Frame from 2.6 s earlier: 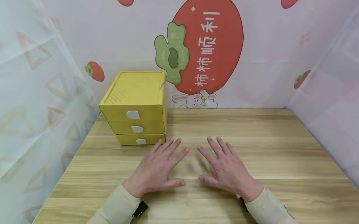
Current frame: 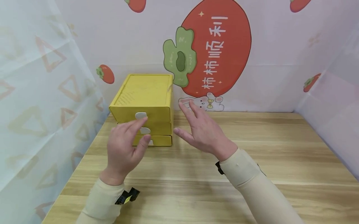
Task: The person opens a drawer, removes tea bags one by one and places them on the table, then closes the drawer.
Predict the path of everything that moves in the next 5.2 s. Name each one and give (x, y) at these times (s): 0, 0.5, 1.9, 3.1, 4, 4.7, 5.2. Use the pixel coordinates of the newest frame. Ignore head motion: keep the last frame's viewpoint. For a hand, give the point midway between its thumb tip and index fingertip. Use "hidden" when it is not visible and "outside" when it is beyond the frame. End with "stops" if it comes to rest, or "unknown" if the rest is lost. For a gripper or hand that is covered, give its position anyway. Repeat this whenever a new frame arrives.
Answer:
yellow three-drawer cabinet: (144, 109) (144, 109) (145, 109) (150, 111) (159, 113) (168, 113) (175, 113)
yellow drawer with white handle: (141, 115) (141, 115) (142, 115) (147, 118) (158, 119) (166, 119) (174, 119)
left hand: (145, 128) (113, 105) (110, 93) (116, 95) (129, 97) (137, 96) unknown
right hand: (174, 116) (172, 110) (163, 96) (169, 98) (179, 99) (188, 101) (196, 100)

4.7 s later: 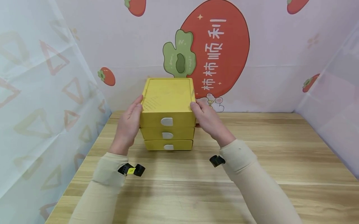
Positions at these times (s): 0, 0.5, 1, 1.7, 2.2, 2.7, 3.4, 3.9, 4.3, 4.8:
yellow three-drawer cabinet: (168, 114) (175, 114) (181, 114) (188, 114) (191, 113) (195, 113) (198, 113) (200, 113) (202, 113) (204, 113)
yellow drawer with white handle: (167, 120) (174, 120) (180, 121) (188, 120) (191, 120) (196, 119) (199, 119) (201, 119) (203, 119) (205, 118)
right hand: (188, 102) (195, 101) (202, 100) (208, 101) (212, 101) (216, 100) (219, 100) (221, 100) (223, 99) (225, 100)

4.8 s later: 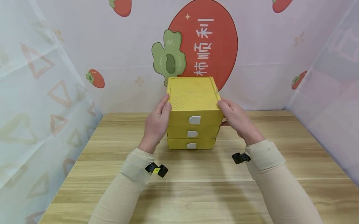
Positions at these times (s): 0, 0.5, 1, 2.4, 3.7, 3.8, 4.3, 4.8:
right hand: (214, 100) (215, 99) (214, 99) (206, 101) (189, 120) stops

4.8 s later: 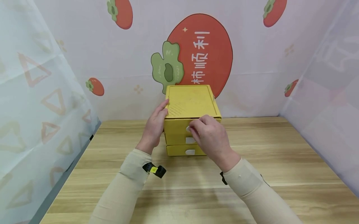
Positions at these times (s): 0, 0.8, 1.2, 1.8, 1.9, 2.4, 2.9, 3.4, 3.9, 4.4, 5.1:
yellow drawer with white handle: (192, 127) (192, 131) (192, 133) (192, 136) (192, 137) (193, 140) (193, 142) stops
right hand: (187, 128) (188, 133) (188, 136) (188, 142) (188, 143) (189, 148) (189, 152) (190, 154) stops

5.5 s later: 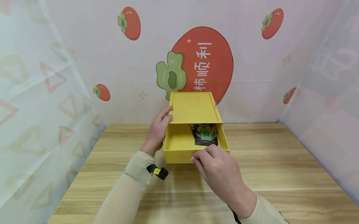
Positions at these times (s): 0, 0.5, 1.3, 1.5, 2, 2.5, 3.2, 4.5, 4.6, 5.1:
yellow drawer with white handle: (196, 149) (196, 150) (196, 152) (196, 153) (196, 154) (196, 154) (197, 156) stops
right hand: (191, 160) (191, 161) (192, 163) (192, 165) (192, 165) (193, 166) (193, 169) (210, 148) (211, 142) (207, 138)

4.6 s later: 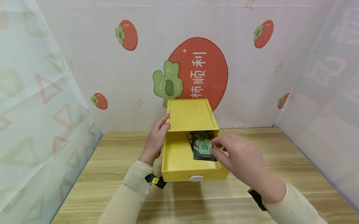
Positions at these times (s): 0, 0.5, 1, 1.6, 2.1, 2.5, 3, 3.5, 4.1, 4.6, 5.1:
black and green tea bag: (205, 148) (205, 148) (205, 148) (203, 149) (204, 149) (203, 151) (201, 154) (199, 154) (202, 149) (214, 133) (226, 124)
right hand: (208, 150) (204, 146) (205, 151) (205, 154) (206, 154) (205, 156) (205, 159) (203, 156) (205, 152) (214, 133) (227, 123)

